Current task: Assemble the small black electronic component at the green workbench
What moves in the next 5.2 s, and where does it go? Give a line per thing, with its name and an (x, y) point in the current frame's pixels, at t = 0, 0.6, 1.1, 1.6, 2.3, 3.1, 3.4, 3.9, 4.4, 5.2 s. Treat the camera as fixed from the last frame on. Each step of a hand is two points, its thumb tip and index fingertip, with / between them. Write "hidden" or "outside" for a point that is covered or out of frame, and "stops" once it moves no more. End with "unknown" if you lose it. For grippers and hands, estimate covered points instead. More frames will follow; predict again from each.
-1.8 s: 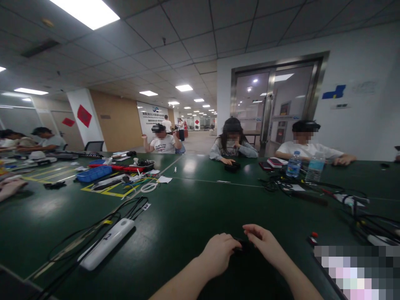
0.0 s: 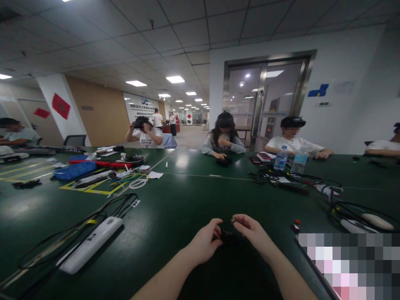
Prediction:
small black electronic component: (227, 236) (227, 236) (227, 237) (226, 232) (231, 235) (228, 235) (201, 229) (153, 216) stops
tiny metallic part: (233, 221) (243, 212) (242, 213) (230, 225) (228, 231) (228, 232) (201, 227) hidden hidden hidden
left hand: (220, 244)/(223, 222) (222, 242)/(224, 223) (220, 232)/(224, 225) (221, 230)/(224, 224) (226, 233)/(228, 235) (226, 231)/(227, 236) (198, 227)/(200, 230) (149, 214)/(150, 214) (150, 215)/(149, 217) (150, 214)/(149, 218)
right hand: (235, 224)/(231, 219) (246, 213)/(244, 211) (244, 215)/(241, 212) (232, 230)/(231, 224) (233, 228)/(229, 223) (235, 223)/(231, 221) stops

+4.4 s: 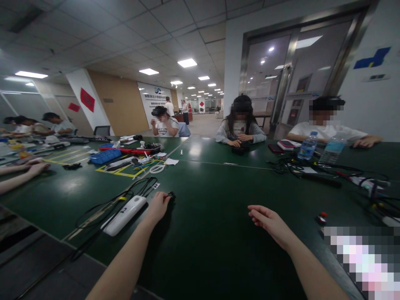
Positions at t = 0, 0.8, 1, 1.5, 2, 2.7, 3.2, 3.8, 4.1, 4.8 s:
small black electronic component: (172, 197) (172, 197) (172, 196) (172, 197) (170, 197) (169, 196) (169, 196) (242, 214) (247, 219) (241, 217)
left hand: (169, 196)/(169, 198) (169, 196)/(168, 199) (170, 197)/(169, 199) (169, 198)/(168, 198) (167, 198)/(165, 198) (164, 202)/(167, 195) (164, 199)/(166, 194) (236, 218)/(238, 208) stops
right hand: (253, 211)/(248, 208) (253, 212)/(248, 208) (253, 211)/(248, 208) (253, 211)/(248, 208) (253, 212)/(248, 208) (253, 211)/(248, 208) (254, 211)/(248, 208) (258, 217)/(250, 205) (253, 226)/(244, 215) (247, 223)/(239, 219)

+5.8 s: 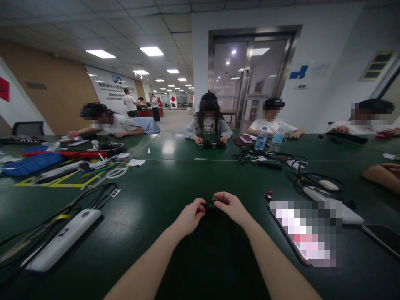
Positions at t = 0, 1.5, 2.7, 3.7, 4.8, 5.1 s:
small black electronic component: (209, 208) (209, 205) (131, 208) (133, 209) stops
left hand: (204, 213)/(207, 204) (209, 205)/(210, 204) (124, 205)/(124, 207) (128, 206)/(131, 206) (131, 210)/(132, 209) (129, 211)/(132, 208)
right hand: (216, 203)/(213, 196) (212, 205)/(209, 199) (223, 196)/(219, 195) stops

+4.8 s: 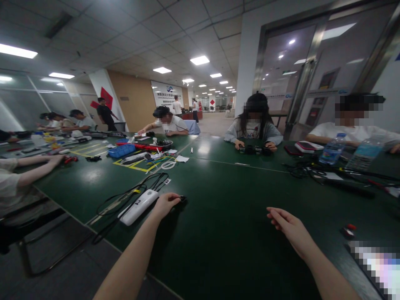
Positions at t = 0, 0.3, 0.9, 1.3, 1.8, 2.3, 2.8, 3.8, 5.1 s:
small black electronic component: (182, 200) (183, 199) (183, 200) (180, 196) (183, 197) (254, 220) (260, 224) stops
left hand: (180, 199)/(180, 199) (179, 200)/(180, 198) (180, 201)/(180, 200) (178, 199)/(178, 196) (176, 201)/(182, 195) (247, 225)/(257, 220) (248, 229)/(258, 225) (249, 228)/(255, 217) (255, 217)/(254, 213)
right hand: (272, 211)/(268, 210) (272, 211)/(268, 209) (272, 211)/(268, 210) (274, 212)/(268, 210) (274, 212)/(267, 210) (274, 215)/(268, 209) (265, 227)/(259, 218) (274, 210)/(270, 205) (271, 212)/(266, 208)

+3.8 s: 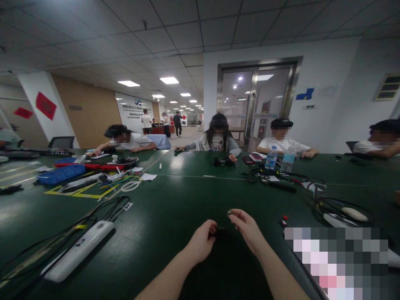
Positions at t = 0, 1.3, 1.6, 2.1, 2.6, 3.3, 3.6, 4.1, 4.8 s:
small black electronic component: (221, 232) (220, 231) (220, 230) (220, 230) (212, 228) (137, 227) (137, 227) (137, 231) (138, 231)
tiny metallic part: (229, 213) (226, 216) (221, 223) (221, 227) (210, 225) hidden hidden hidden hidden
left hand: (213, 239)/(218, 227) (216, 227)/(217, 223) (218, 227)/(218, 221) (219, 230)/(222, 227) (208, 228)/(210, 228) (132, 221)/(132, 223) (132, 226)/(133, 227) (132, 229)/(134, 229) (134, 232)/(135, 232)
right hand: (231, 216)/(229, 212) (229, 218)/(226, 215) (224, 227)/(221, 221) (223, 230)/(219, 223) (228, 222)/(225, 217) stops

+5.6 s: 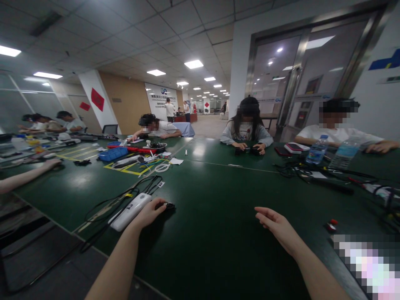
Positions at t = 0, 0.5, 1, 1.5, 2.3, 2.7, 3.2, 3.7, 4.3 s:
small black electronic component: (170, 207) (170, 207) (170, 207) (171, 203) (170, 203) (170, 204) (169, 205) (174, 201) (242, 217)
left hand: (168, 206)/(168, 204) (168, 208)/(168, 205) (167, 206)/(168, 204) (168, 206)/(167, 204) (162, 203)/(167, 204) (163, 206)/(168, 203) (163, 210)/(167, 201) (169, 203)/(171, 193) (237, 224)/(241, 210)

